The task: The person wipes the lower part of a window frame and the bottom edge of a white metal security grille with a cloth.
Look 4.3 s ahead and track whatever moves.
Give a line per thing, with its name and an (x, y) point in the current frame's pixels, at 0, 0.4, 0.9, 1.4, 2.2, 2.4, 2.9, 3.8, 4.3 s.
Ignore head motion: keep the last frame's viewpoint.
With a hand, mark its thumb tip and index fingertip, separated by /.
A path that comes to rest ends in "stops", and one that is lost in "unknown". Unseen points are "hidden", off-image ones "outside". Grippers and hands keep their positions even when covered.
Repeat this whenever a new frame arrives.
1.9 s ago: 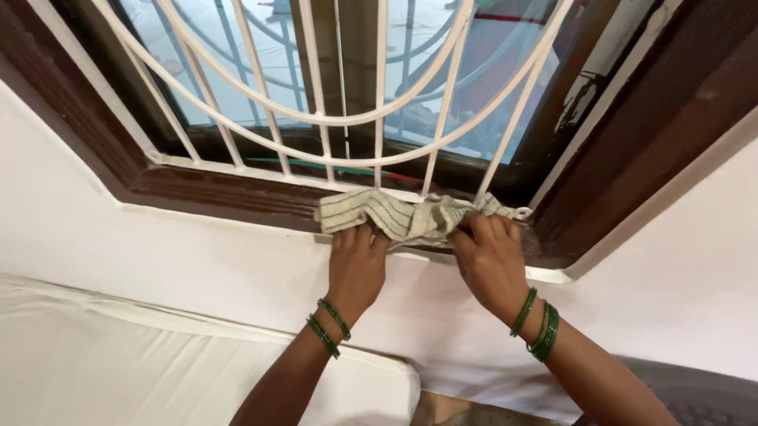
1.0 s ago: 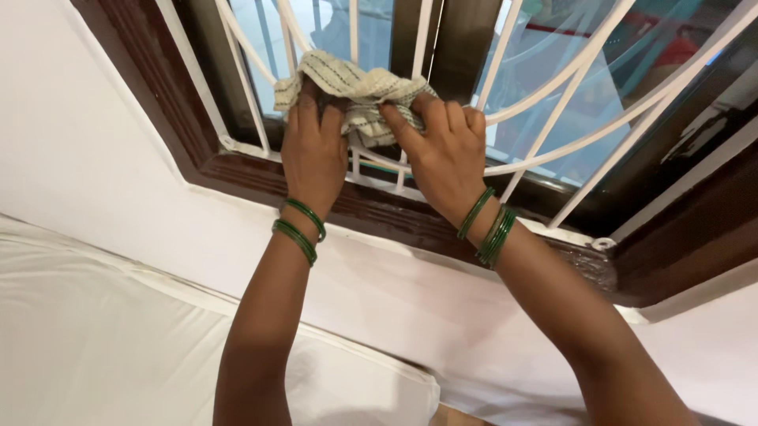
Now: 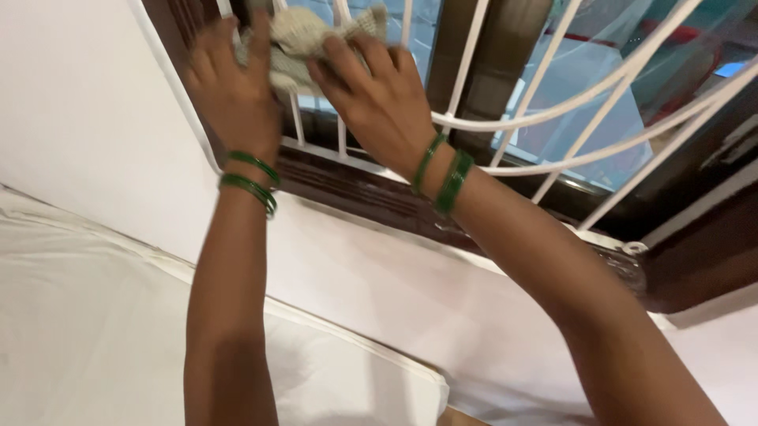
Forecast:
striped cream cleaning cloth: (302, 43) (260, 52) (296, 141) (335, 171) (388, 114) (383, 153) (434, 212) (542, 270) (345, 183)
left hand: (241, 55)/(257, 4) (212, 86)/(229, 26) (257, 169)/(271, 121) (301, 199)/(300, 153) (351, 160)/(370, 121) (342, 190)/(359, 167) (406, 247)/(418, 203) (489, 289)/(511, 267) (298, 201)/(321, 172)
right hand: (344, 94)/(315, 62) (303, 95)/(270, 55) (327, 167)/(311, 144) (361, 195)/(346, 179) (401, 153)/(391, 139) (400, 183)/(389, 171) (459, 240)/(451, 234) (557, 313)/(538, 299) (369, 227)/(351, 205)

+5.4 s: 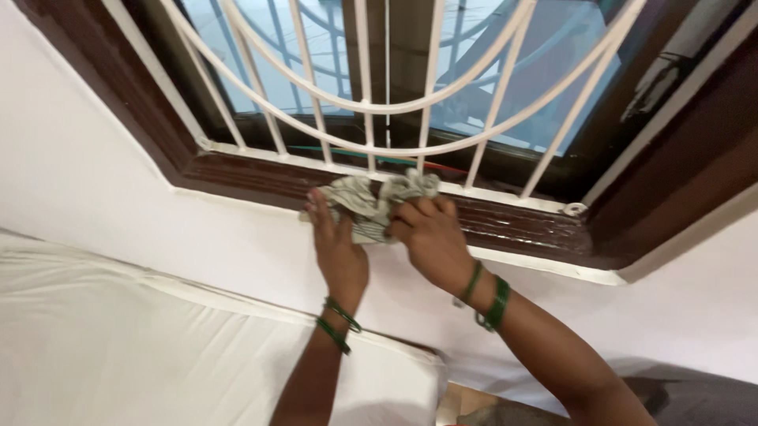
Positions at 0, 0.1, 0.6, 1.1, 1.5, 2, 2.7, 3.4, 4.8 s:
striped cream cleaning cloth: (374, 206) (404, 210) (515, 238) (516, 60) (478, 102) (469, 165) (737, 55) (605, 210) (478, 244)
left hand: (343, 238)/(348, 211) (371, 246)/(380, 215) (478, 265)/(488, 239) (408, 93)/(453, 45) (425, 114)/(443, 76) (432, 175)/(440, 155) (616, 63)/(679, 2) (568, 235)/(608, 200) (442, 260)/(457, 231)
right hand: (402, 235)/(388, 236) (434, 241)/(422, 243) (548, 272)/(532, 267) (569, 105)/(558, 90) (523, 130)/(496, 111) (502, 213)/(482, 189) outside (609, 239)/(608, 208) (513, 278)/(492, 249)

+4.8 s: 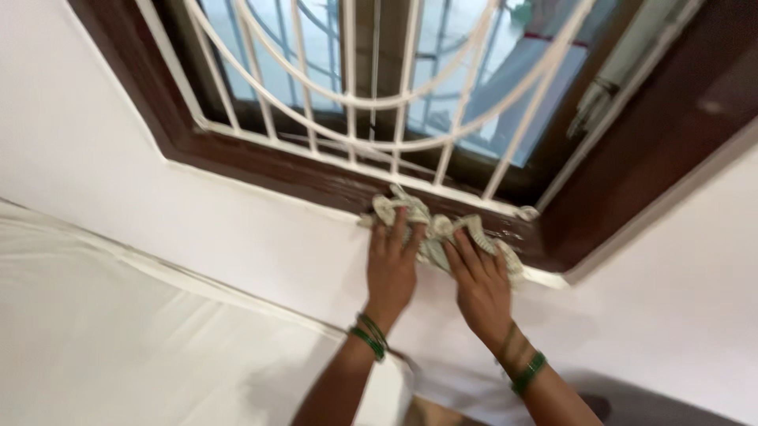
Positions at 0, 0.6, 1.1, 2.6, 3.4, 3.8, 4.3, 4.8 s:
striped cream cleaning cloth: (438, 237) (381, 214) (290, 197) (257, 175) (295, 190) (414, 219) (440, 226) (335, 191)
left hand: (405, 249)/(420, 223) (353, 237)/(364, 205) (272, 213)/(269, 183) (235, 191)/(235, 154) (273, 210)/(275, 177) (384, 231)/(398, 202) (407, 236)/(424, 210) (305, 205)/(318, 170)
right hand: (466, 271)/(449, 241) (404, 254)/(383, 223) (313, 222)/(298, 196) (286, 203)/(265, 175) (325, 217)/(303, 192) (449, 248)/(426, 219) (472, 255)/(456, 227) (366, 215)/(345, 189)

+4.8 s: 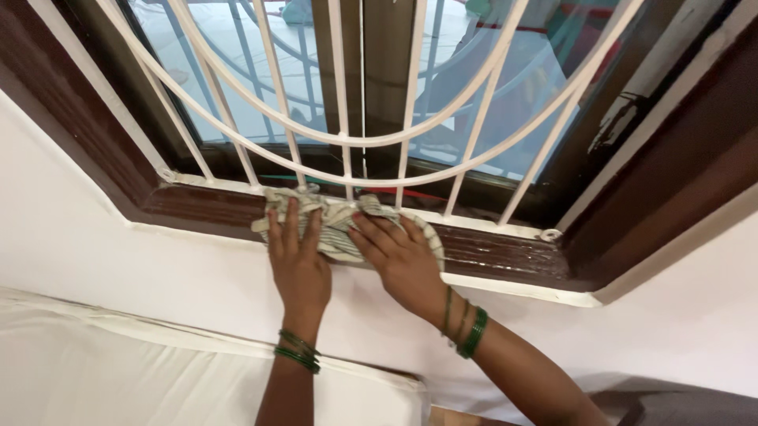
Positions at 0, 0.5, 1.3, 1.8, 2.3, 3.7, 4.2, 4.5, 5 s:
striped cream cleaning cloth: (341, 231) (392, 246) (483, 255) (352, 234) (337, 233) (340, 239) (285, 231) (327, 244) (468, 208)
left hand: (308, 250)/(319, 210) (364, 268)/(369, 232) (449, 271)/(465, 245) (322, 253)/(332, 214) (307, 253)/(313, 215) (313, 261)/(320, 227) (258, 252)/(258, 217) (303, 267)/(301, 232) (423, 218)/(439, 188)
right hand: (380, 253)/(354, 229) (440, 275)/(410, 251) (516, 284)/(502, 259) (397, 258)/(368, 235) (387, 266)/(357, 246) (379, 268)/(357, 250) (323, 264)/(303, 248) (371, 276)/(352, 261) (513, 236)/(500, 223)

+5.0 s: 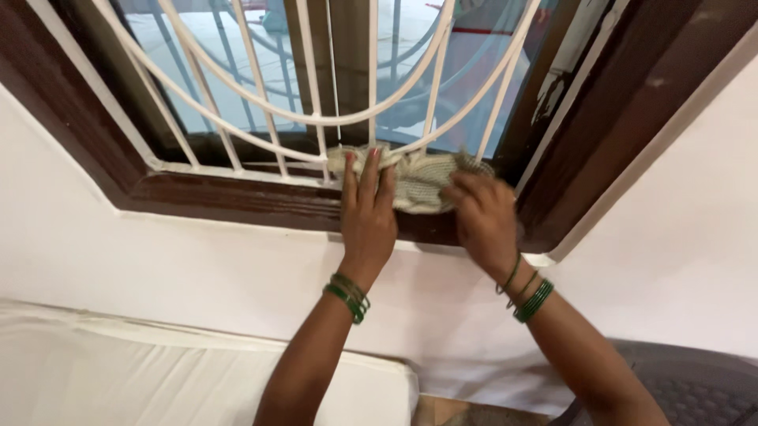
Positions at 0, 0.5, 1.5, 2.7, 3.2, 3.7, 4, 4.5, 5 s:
striped cream cleaning cloth: (417, 181) (423, 121) (389, 183) (332, 172) (321, 199) (243, 98) (248, 122) (264, 156) (191, 113)
left hand: (379, 193)/(390, 164) (401, 128)/(412, 112) (361, 184)/(370, 167) (299, 186)/(308, 172) (279, 201)/(295, 186) (201, 107)/(207, 77) (220, 140)/(227, 120) (237, 164)/(220, 138) (167, 131)/(168, 107)
right hand: (456, 204)/(444, 192) (468, 133)/(450, 115) (433, 211)/(409, 193) (366, 185)/(343, 174) (355, 219)/(335, 204) (284, 121)/(262, 96) (287, 148)/(262, 130) (303, 185)/(279, 165) (243, 143)/(213, 119)

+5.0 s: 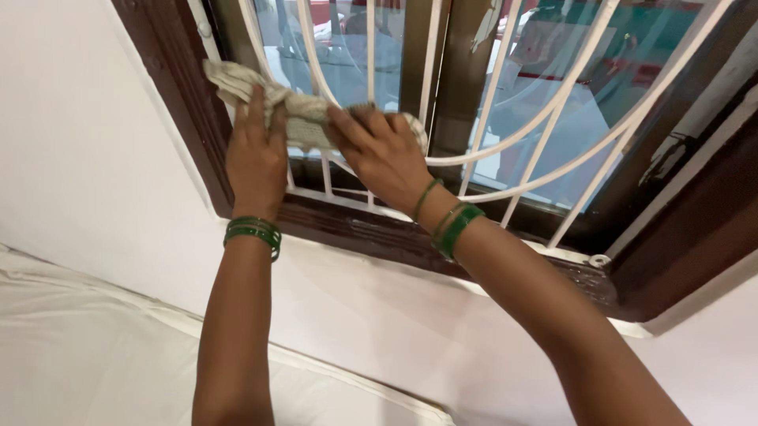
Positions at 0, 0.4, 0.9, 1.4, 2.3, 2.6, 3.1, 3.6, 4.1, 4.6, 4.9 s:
striped cream cleaning cloth: (308, 118) (316, 141) (325, 176) (368, 204) (400, 167) (398, 178) (414, 223) (513, 134) (474, 182) (470, 237) (513, 208)
left hand: (280, 132)/(288, 111) (296, 161)/(298, 146) (301, 195)/(306, 186) (330, 215)/(340, 187) (374, 191)/(383, 173) (372, 203)/(381, 185) (378, 234)/(394, 207) (473, 154)/(497, 112) (453, 196)/(461, 176) (431, 256)/(450, 230) (468, 219)/(493, 189)
right hand: (349, 150)/(329, 125) (342, 158)/(331, 146) (354, 200)/(340, 185) (399, 226)/(385, 209) (422, 203)/(408, 187) (424, 212)/(411, 197) (462, 251)/(444, 231) (569, 126)/(549, 104) (514, 194)/(497, 179) (505, 274)/(490, 251) (573, 239)/(551, 217)

